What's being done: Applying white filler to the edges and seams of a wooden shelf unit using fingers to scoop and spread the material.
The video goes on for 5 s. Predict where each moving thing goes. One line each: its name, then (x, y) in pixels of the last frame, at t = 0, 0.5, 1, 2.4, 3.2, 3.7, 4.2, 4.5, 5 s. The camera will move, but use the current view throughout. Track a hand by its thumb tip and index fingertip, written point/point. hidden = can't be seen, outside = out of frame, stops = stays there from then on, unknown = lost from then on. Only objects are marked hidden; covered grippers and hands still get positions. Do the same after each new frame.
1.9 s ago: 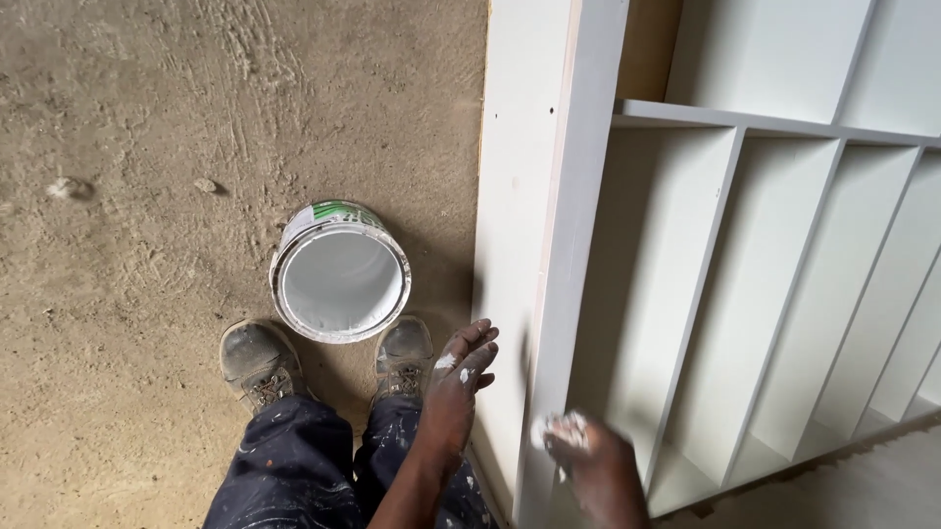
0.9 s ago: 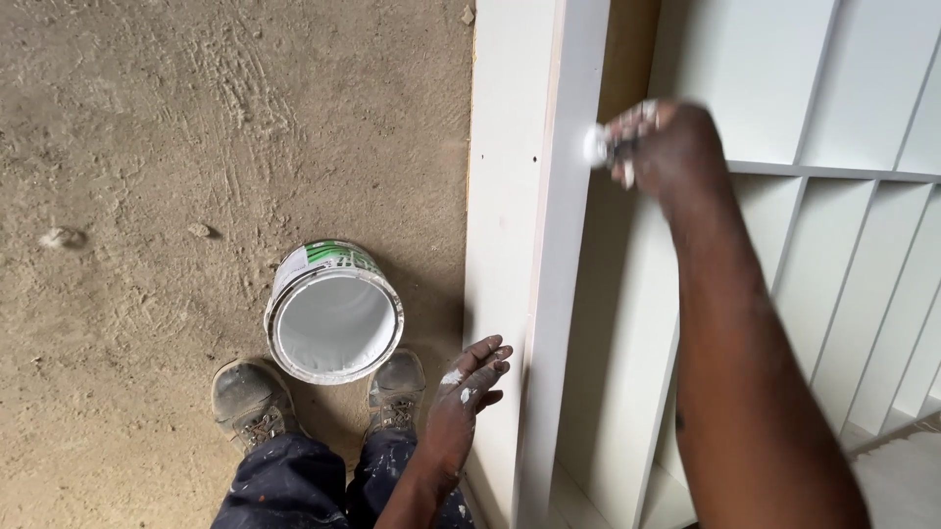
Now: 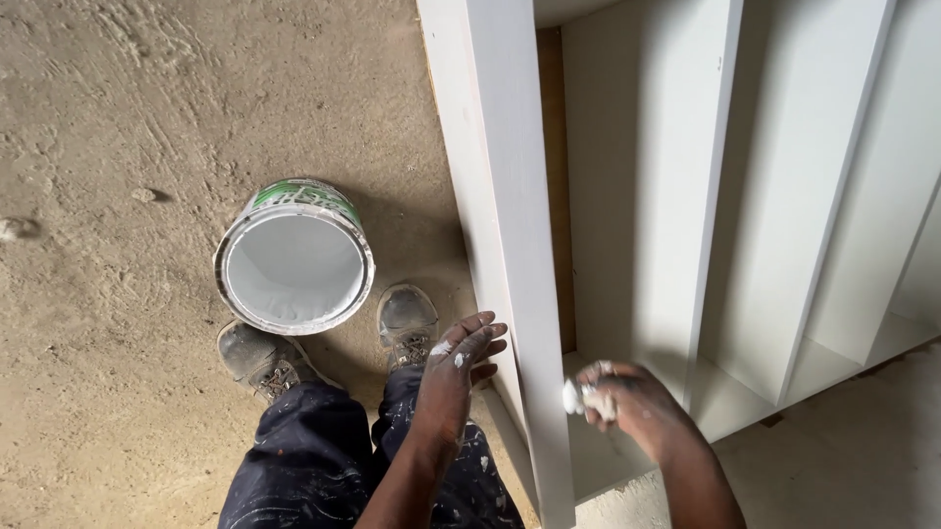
white filler-soaked cloth wad: (582, 397) (433, 362) (301, 239) (289, 298) (291, 285) (271, 307) (298, 323) (334, 317) (304, 320)
left hand: (484, 329)/(498, 317) (348, 318)/(365, 312) (250, 355)/(248, 340) (209, 361)/(223, 332) (207, 347)/(224, 324) (227, 359)/(261, 333) (220, 359)/(254, 335) (236, 371)/(266, 339) (215, 375)/(253, 345)
right hand: (594, 395)/(579, 384) (457, 346)/(454, 330) (292, 249)/(293, 228) (297, 290)/(290, 282) (294, 266)/(302, 269) (274, 318)/(277, 305) (296, 330)/(309, 331) (347, 313)/(349, 313) (311, 326)/(320, 306)

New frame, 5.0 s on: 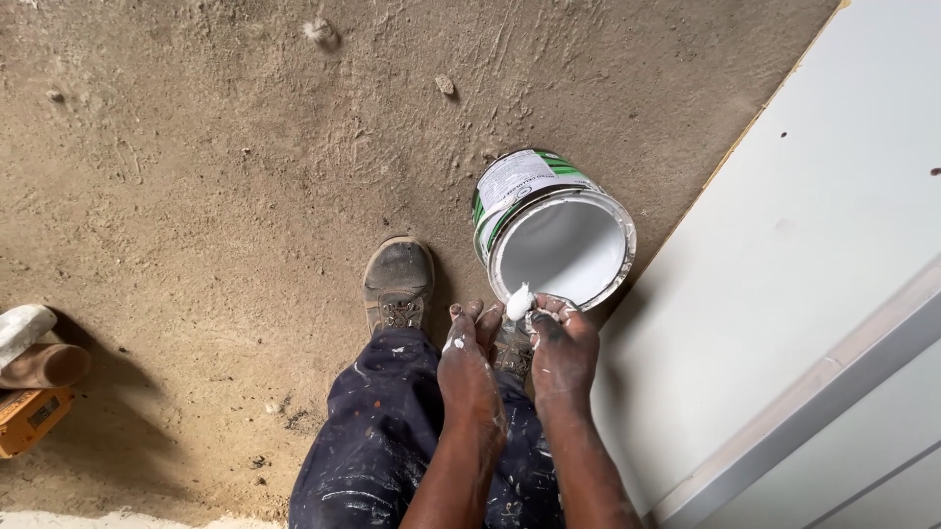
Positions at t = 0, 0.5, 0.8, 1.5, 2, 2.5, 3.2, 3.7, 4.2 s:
green and white paint can: (554, 232) (554, 232) (554, 232) (554, 232) (554, 232) (554, 232) (536, 244) outside outside
white filler-soaked cloth wad: (520, 304) (568, 246) (555, 254) (525, 272) (529, 280) (565, 307) (617, 329) outside outside
left hand: (458, 318)/(482, 304) (468, 310)/(473, 290) (479, 302)/(473, 292) (471, 306)/(477, 286) (466, 306)/(476, 288) (464, 292)/(445, 263) (473, 294)/(478, 279) (727, 82)/(715, 71) (937, 24)/(846, 64)
right hand: (534, 319)/(535, 299) (547, 247)/(560, 230) (564, 241)/(567, 232) (541, 283)/(533, 263) (543, 267)/(545, 268) (546, 289)/(545, 297) (647, 335)/(630, 318) outside outside

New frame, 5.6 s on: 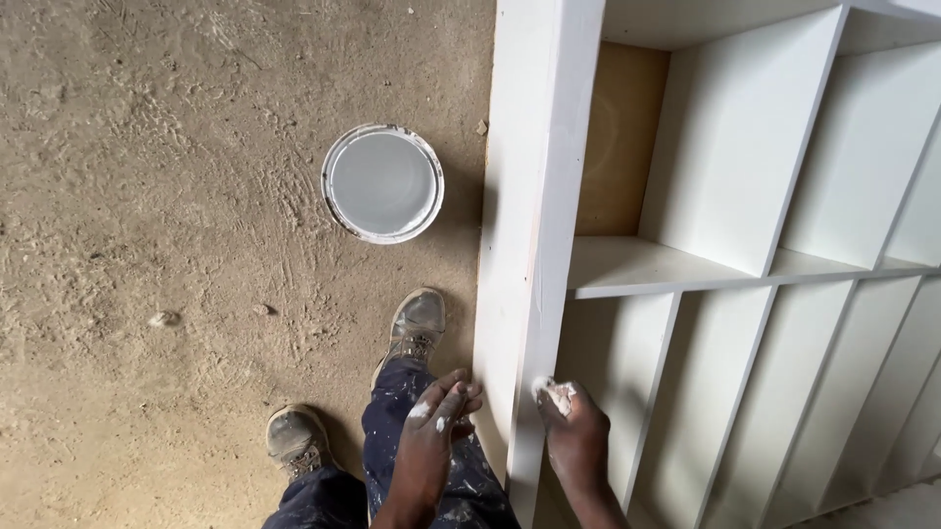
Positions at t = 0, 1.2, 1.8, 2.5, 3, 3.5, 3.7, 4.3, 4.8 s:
white filler-soaked cloth wad: (548, 391) (550, 336) (593, 155) (577, 267) (580, 227) outside (580, 156) outside (538, 326)
left hand: (458, 385)/(467, 371) (455, 421)/(468, 407) (500, 313)/(511, 305) (544, 336)/(549, 335) (508, 298)/(513, 298) (452, 208)/(468, 230) (422, 211)/(442, 227) (432, 254)/(446, 263) (437, 245)/(453, 259)
right hand: (540, 391)/(546, 397) (549, 334)/(554, 339) (609, 166)/(601, 153) (587, 272)/(570, 264) (581, 223)/(599, 240) outside (571, 171)/(603, 163) outside (532, 324)/(540, 319)

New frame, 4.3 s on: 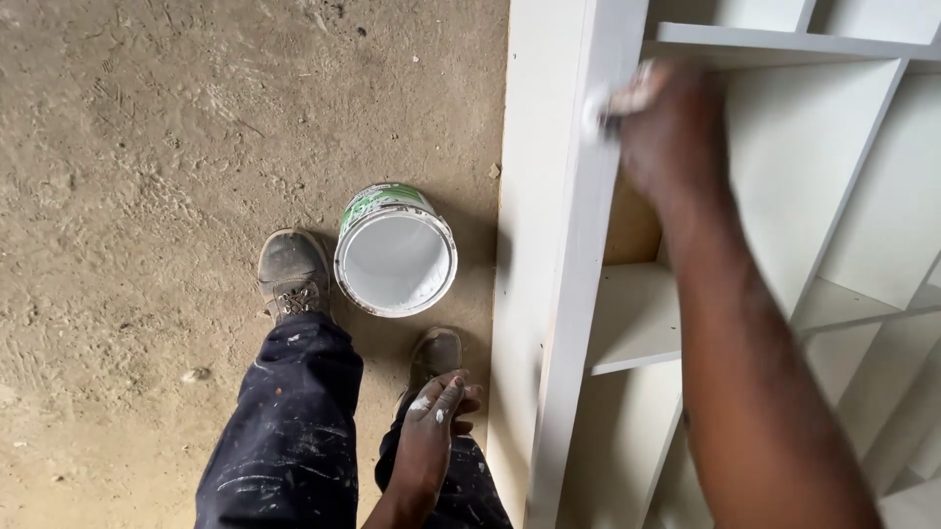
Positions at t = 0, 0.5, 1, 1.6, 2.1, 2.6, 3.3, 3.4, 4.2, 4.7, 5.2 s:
green and white paint can: (394, 251) (394, 251) (394, 251) (394, 251) (394, 251) (394, 251) (394, 251) (394, 251) (394, 251) (391, 248) (391, 146)
white filler-soaked cloth wad: (601, 112) (561, 420) (629, 35) (581, 361) (387, 286) (388, 276) (388, 265) (378, 273) (398, 272) (428, 243) (431, 138)
left hand: (457, 379)/(470, 375) (461, 358)/(477, 361) (454, 338)/(471, 332) (407, 343)/(414, 352) (350, 352)/(359, 347) (344, 356)/(353, 353) (314, 345)/(325, 339) (311, 345)/(320, 338) (321, 318)/(332, 312) (339, 272)/(323, 274) (335, 161)/(321, 176)
right hand: (609, 118)/(605, 113) (555, 420)/(563, 409) (682, 31)/(700, 26) (582, 366)/(591, 357) (391, 294)/(412, 279) (411, 235)/(410, 229) (399, 270)/(391, 254) (389, 277)/(384, 263) (405, 255)/(400, 261) (449, 236)/(443, 213) (452, 124)/(441, 101)

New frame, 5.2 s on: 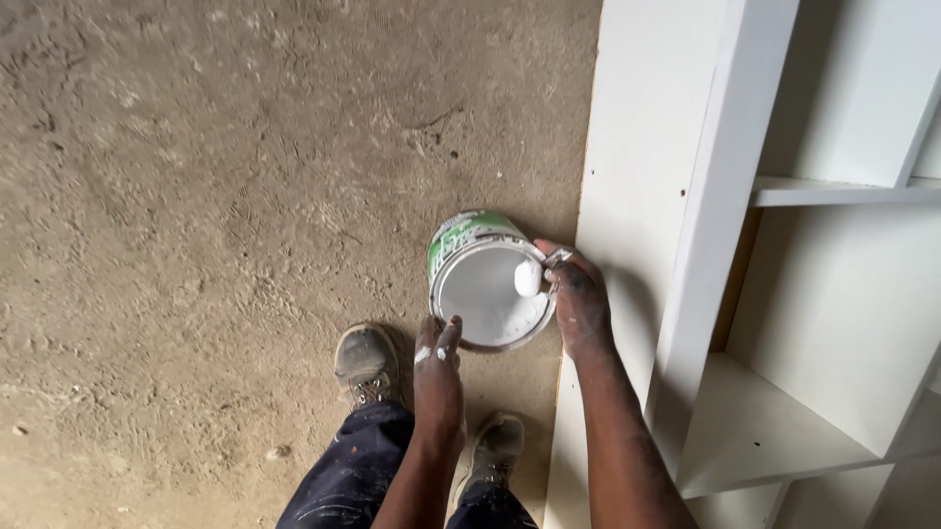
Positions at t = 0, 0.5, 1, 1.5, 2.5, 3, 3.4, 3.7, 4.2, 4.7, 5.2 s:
green and white paint can: (490, 282) (473, 212) stops
white filler-soaked cloth wad: (528, 278) (580, 234) (767, 223) (787, 107) (800, 43) (738, 226) (703, 396) (757, 197) outside (708, 313) outside
left hand: (456, 324)/(430, 316) (477, 295)/(457, 269) (616, 384)/(592, 348) (653, 363)/(631, 332) (697, 372)/(679, 348) (665, 379)/(650, 357) (693, 379)/(680, 353) (655, 358)/(652, 343) (660, 334)/(649, 317) (643, 336)/(640, 322) (713, 310)/(696, 298)
right hand: (551, 271)/(537, 242) (611, 231)/(616, 237) (791, 236)/(784, 219) (792, 115)/(814, 86) (806, 47)/(812, 36) (755, 234)/(752, 226) (707, 397)/(711, 388) (762, 198)/(763, 194) outside (714, 309)/(715, 307) outside

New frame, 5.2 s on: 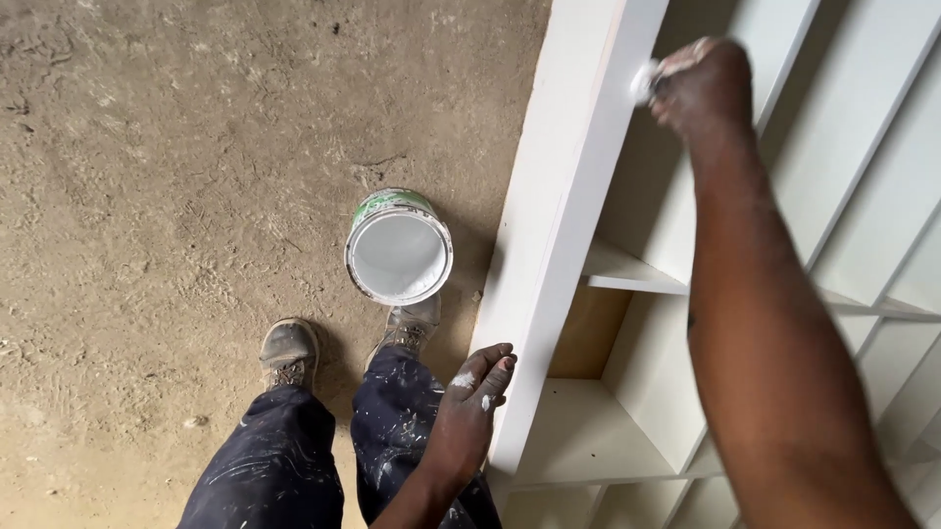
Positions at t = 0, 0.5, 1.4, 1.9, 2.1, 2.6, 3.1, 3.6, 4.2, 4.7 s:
green and white paint can: (398, 248) (398, 248) (398, 248) (398, 248) (398, 248) (398, 248) (398, 248) (399, 239) (397, 237) (443, 154)
white filler-soaked cloth wad: (647, 81) (537, 411) (407, 301) (405, 228) (402, 233) (395, 247) (378, 254) (381, 252) (410, 278) (492, 209)
left hand: (507, 363)/(513, 350) (498, 384)/(502, 374) (349, 318)/(363, 324) (322, 275)/(331, 275) (315, 284)/(323, 283) (320, 295)/(326, 289) (358, 307)/(357, 280) (398, 298)/(377, 293) (397, 311)/(391, 295) (392, 204)/(410, 190)
right hand: (663, 79)/(658, 74) (541, 410)/(542, 407) (413, 304)/(420, 292) (406, 233)/(405, 231) (409, 235)/(411, 234) (404, 245)/(401, 240) (384, 247)/(385, 247) (392, 256)/(391, 256) (414, 257)/(402, 259) (505, 230)/(495, 209)

